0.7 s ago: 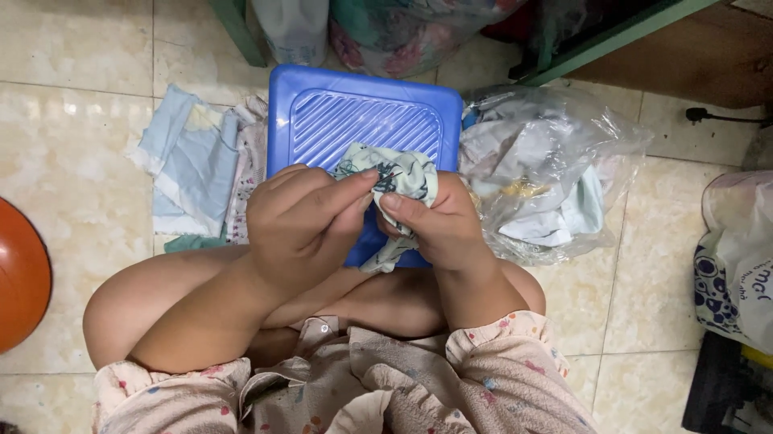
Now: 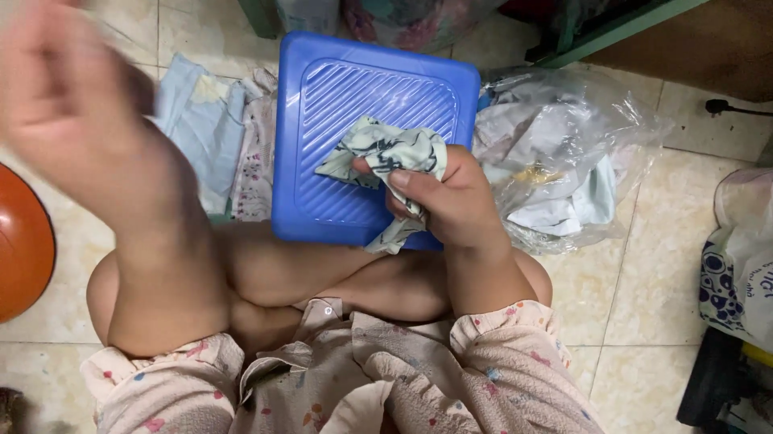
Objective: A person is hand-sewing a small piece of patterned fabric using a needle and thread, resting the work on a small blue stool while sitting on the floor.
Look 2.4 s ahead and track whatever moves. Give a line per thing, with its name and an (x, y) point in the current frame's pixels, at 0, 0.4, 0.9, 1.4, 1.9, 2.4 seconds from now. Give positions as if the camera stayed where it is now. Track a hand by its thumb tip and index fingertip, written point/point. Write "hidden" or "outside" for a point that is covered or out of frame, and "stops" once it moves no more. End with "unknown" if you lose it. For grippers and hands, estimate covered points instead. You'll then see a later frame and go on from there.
pale green patterned fabric piece: (393, 163) (397, 167) (401, 159) (418, 155) (416, 155) (412, 154)
cream-handled seam ripper: hidden (342, 166) (340, 150) hidden hidden hidden
left hand: (69, 24)/(90, 14) (367, 179)/(369, 183) (358, 154)/(351, 146) (356, 183)/(376, 147) (367, 189)/(387, 163) (363, 191)/(387, 164)
right hand: (399, 183)/(383, 175) (385, 194)/(370, 196) (400, 176)/(403, 167) (425, 169)/(422, 156) (427, 170)/(426, 159) (424, 176)/(426, 161)

